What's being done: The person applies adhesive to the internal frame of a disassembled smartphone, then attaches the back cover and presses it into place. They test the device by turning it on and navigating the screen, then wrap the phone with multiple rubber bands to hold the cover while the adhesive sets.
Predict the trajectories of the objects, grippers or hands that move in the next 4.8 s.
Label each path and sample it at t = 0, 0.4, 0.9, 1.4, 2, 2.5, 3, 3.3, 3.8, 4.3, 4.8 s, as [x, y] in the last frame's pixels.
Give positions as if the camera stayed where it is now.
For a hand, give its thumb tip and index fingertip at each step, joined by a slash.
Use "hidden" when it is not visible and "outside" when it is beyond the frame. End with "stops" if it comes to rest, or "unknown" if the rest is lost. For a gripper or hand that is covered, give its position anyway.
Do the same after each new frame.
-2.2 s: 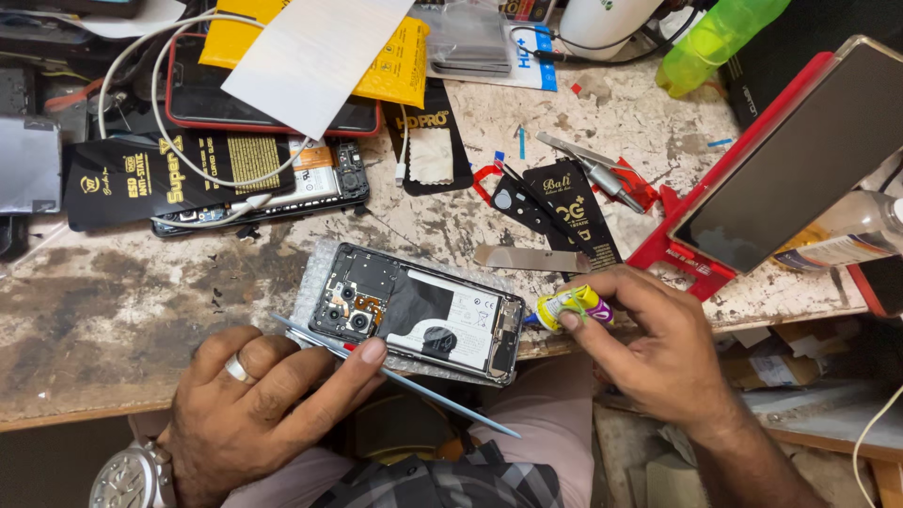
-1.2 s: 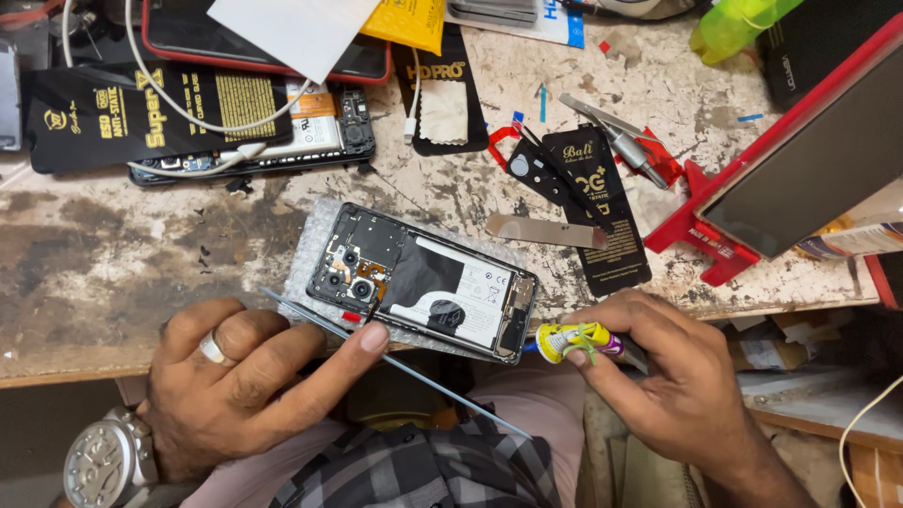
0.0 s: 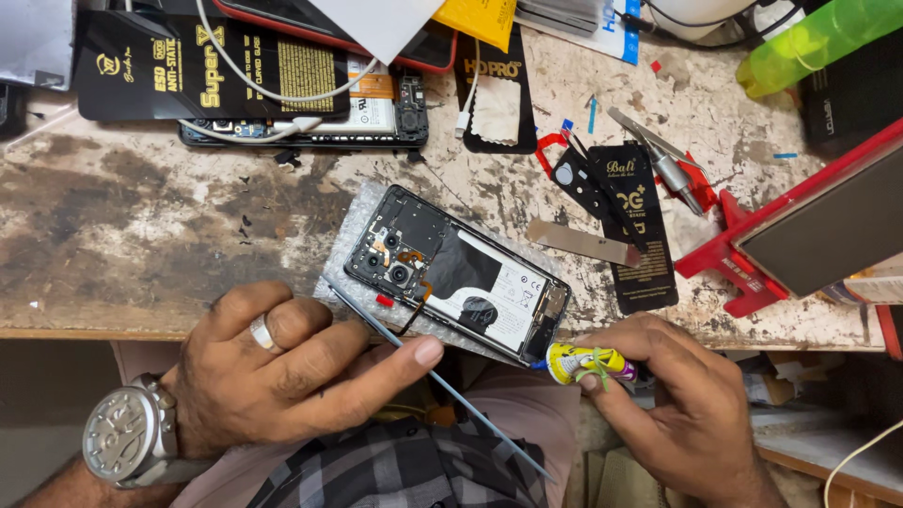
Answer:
yellow glue tube with blue nozzle: [584, 364] [579, 357] [558, 350] [535, 335] [511, 323] [494, 314] [480, 308] [475, 306] [458, 256] [424, 262] [405, 255]
light blue phone back cover: [440, 381] [443, 383] [444, 385] [442, 385] [429, 376] [422, 371] [413, 361] stops
left hand: [393, 351]/[433, 349] [388, 342]/[437, 347] [387, 357]/[439, 350] [398, 354]/[442, 351] [393, 345]/[440, 350] [379, 346]/[435, 349] [385, 360]/[437, 360] [378, 362]/[439, 359] [381, 364]/[437, 361] [369, 354]/[444, 363] [374, 360]/[446, 364]
right hand: [590, 374]/[584, 342] [584, 366]/[581, 336] [566, 359]/[563, 329] [546, 347]/[539, 313] [521, 335]/[517, 301] [503, 325]/[496, 292] [493, 321]/[488, 283] [493, 321]/[488, 284] [487, 273]/[470, 239] [446, 276]/[426, 242] [428, 271]/[404, 239]

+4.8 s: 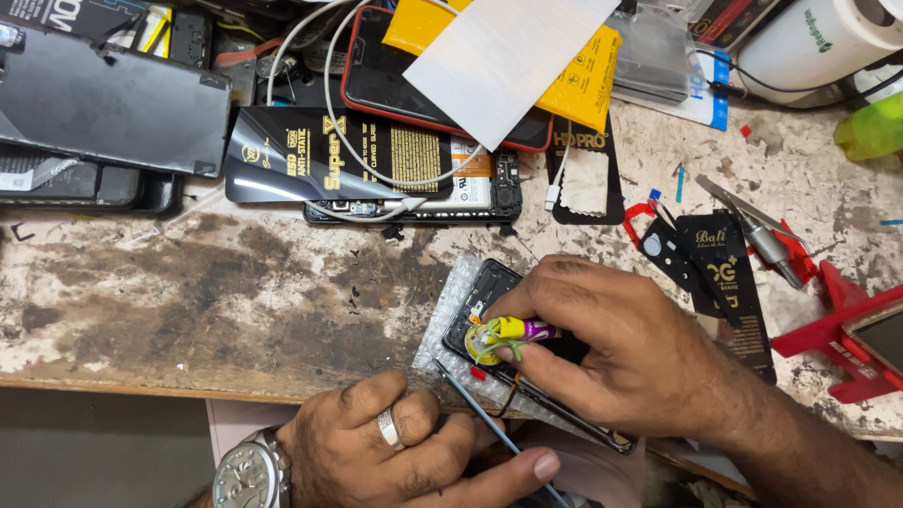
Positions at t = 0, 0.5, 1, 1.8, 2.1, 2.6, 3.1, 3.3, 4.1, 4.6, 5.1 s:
yellow glue tube with blue nozzle: [502, 336] [489, 325] [492, 302] [509, 274] [514, 266] [526, 254] [541, 244] [661, 216] [778, 344] [773, 344] [782, 346]
light blue phone back cover: [508, 442] [508, 440] [508, 439] [506, 440] [505, 442] [504, 445] [512, 439] [534, 441] [604, 380] [598, 377] [593, 374]
left hand: [469, 438]/[547, 456] [466, 425]/[555, 460] [472, 434]/[557, 457] [476, 437]/[548, 460] [487, 433]/[558, 458] [499, 434]/[563, 459] [490, 433]/[561, 452] [490, 429]/[560, 423] [492, 391]/[552, 281] [488, 387]/[547, 281] [476, 386]/[541, 278]
right hand: [524, 354]/[502, 320] [509, 342]/[488, 306] [500, 321]/[494, 292] [513, 293]/[512, 261] [517, 285]/[519, 255] [527, 274]/[532, 245] [543, 266]/[542, 246] [660, 234]/[670, 213] [785, 362]/[788, 340] [781, 358]/[784, 345] [796, 360]/[818, 320]

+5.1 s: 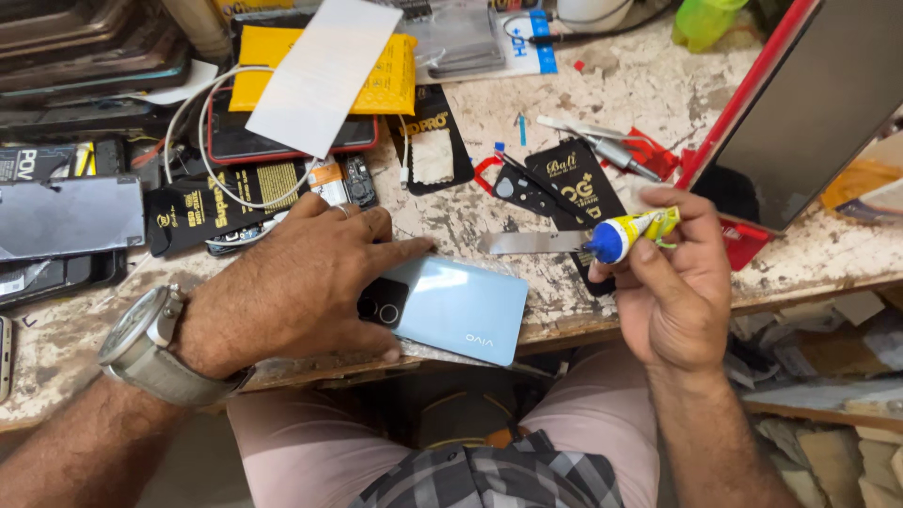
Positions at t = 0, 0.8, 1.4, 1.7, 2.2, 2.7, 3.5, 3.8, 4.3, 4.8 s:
yellow glue tube with blue nozzle: [632, 233] [490, 293] [473, 298] [472, 301] [467, 302] [416, 382] [227, 316] [192, 274] stops
light blue phone back cover: [446, 306] [277, 322] [277, 322] [277, 322] [277, 322] [277, 322] [277, 322] [326, 315] [342, 315] [355, 323]
smartphone body: [441, 318] [441, 318] [441, 318] [441, 318] [441, 318] [441, 318] [441, 318] [436, 301] [449, 305] [467, 319]
small blue glue cap: hidden [323, 314] [343, 345] [341, 347] [337, 354] hidden hidden hidden [118, 303] [118, 303]
left hand: [384, 355]/[422, 249] [285, 339]/[311, 231] [315, 378]/[326, 254] [317, 378]/[325, 253] [324, 382]/[305, 249] [321, 443]/[317, 359] [178, 361]/[166, 306] [148, 306]/[135, 266] [282, 321]/[262, 247] [398, 339]/[416, 236]
right hand: [645, 241]/[654, 199] [488, 323]/[517, 270] [464, 330]/[481, 278] [461, 330]/[474, 278] [458, 326]/[467, 277] [406, 399]/[403, 355] [436, 373]/[446, 310] [454, 342]/[459, 261] [463, 337]/[473, 259] [467, 344]/[478, 259]

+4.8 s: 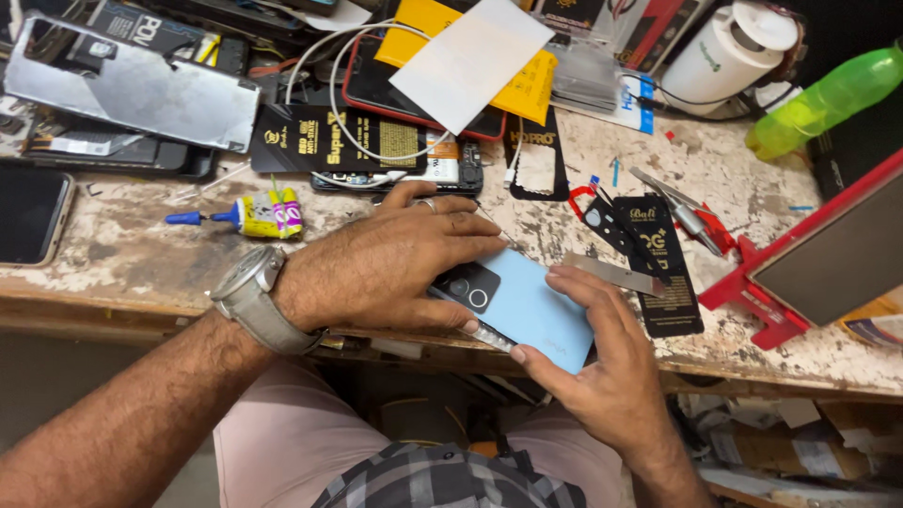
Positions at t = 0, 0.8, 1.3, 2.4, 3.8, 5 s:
light blue phone back cover: [516, 303] [569, 323] [584, 309] [597, 324] [607, 332] [593, 338]
left hand: [463, 331]/[502, 242] [488, 343]/[530, 250] [513, 317]/[530, 233] [503, 330]/[529, 248] [505, 346]/[535, 253] [494, 349]/[531, 262]
right hand: [521, 353]/[554, 278] [579, 344]/[605, 285] [606, 353]/[606, 340] [634, 261]/[588, 250] [593, 264]/[578, 248] [571, 368]/[572, 317]

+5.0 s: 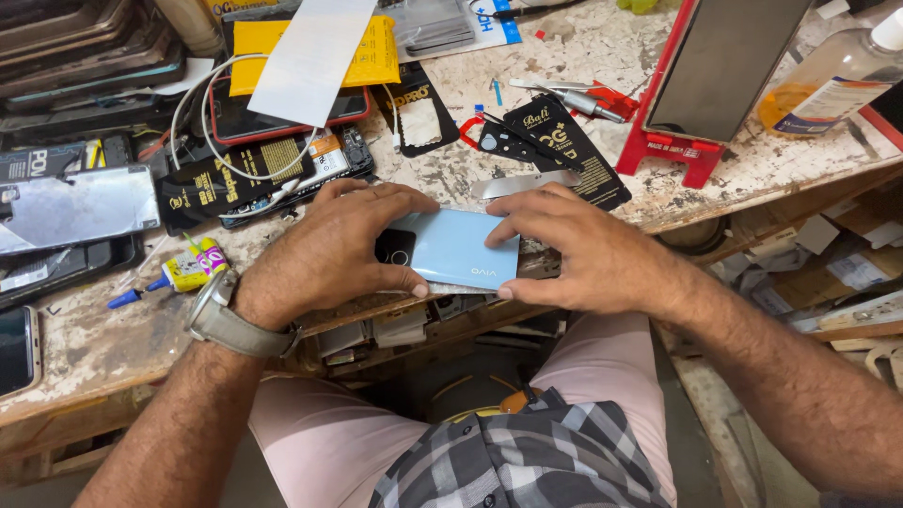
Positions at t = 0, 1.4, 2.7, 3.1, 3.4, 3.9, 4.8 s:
light blue phone back cover: [449, 248] [437, 238] [405, 230] [403, 250] [419, 260] [400, 259] [368, 265]
smartphone body: [449, 260] [432, 247] [395, 234] [393, 254] [412, 262] [396, 260] [365, 265]
left hand: [425, 299]/[433, 207] [330, 253]/[297, 192] [395, 262]/[391, 223] [387, 278]/[384, 242] [388, 291]/[382, 250] [391, 289]/[374, 244] [356, 293]/[335, 253]
right hand: [511, 291]/[499, 245] [475, 294]/[453, 189] [440, 299]/[447, 179] [460, 285]/[465, 191] [482, 234]/[471, 223] [457, 245]/[453, 239] [474, 281]/[470, 270]

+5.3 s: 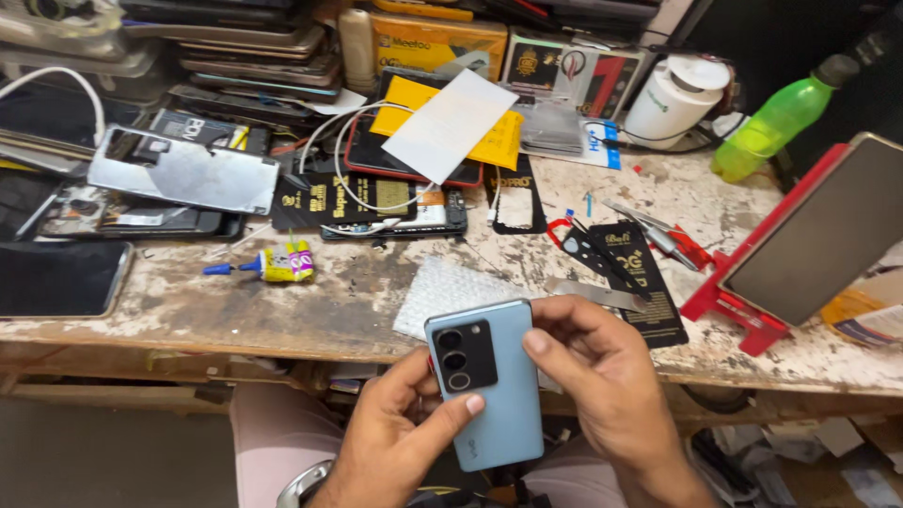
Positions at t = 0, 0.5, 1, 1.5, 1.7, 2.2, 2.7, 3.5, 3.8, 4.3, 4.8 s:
light blue phone back cover: [487, 384] [493, 402] [495, 407] [500, 414] [504, 413] [511, 403] [499, 402] [467, 322] [454, 279] [443, 315] [432, 348]
smartphone body: [487, 384] [493, 402] [488, 401] [492, 407] [496, 405] [507, 397] [495, 394] [467, 322] [454, 279] [408, 240] [428, 332]
left hand: [472, 406]/[479, 366] [477, 422]/[483, 374] [481, 436]/[483, 402] [489, 438]/[489, 406] [493, 425]/[494, 402] [492, 432]/[498, 407] [461, 436]/[471, 412] [432, 345]/[437, 316] [439, 320]/[418, 281] [410, 299]/[423, 265] [391, 369]/[397, 342]
right hand: [536, 340]/[526, 317] [546, 337]/[531, 323] [519, 374]/[505, 363] [532, 364]/[517, 357] [540, 352]/[523, 345] [574, 350]/[549, 337] [579, 340]/[557, 315] [496, 359]/[507, 356] [480, 332]/[496, 321] [410, 318]/[415, 294] [480, 338]/[476, 294]

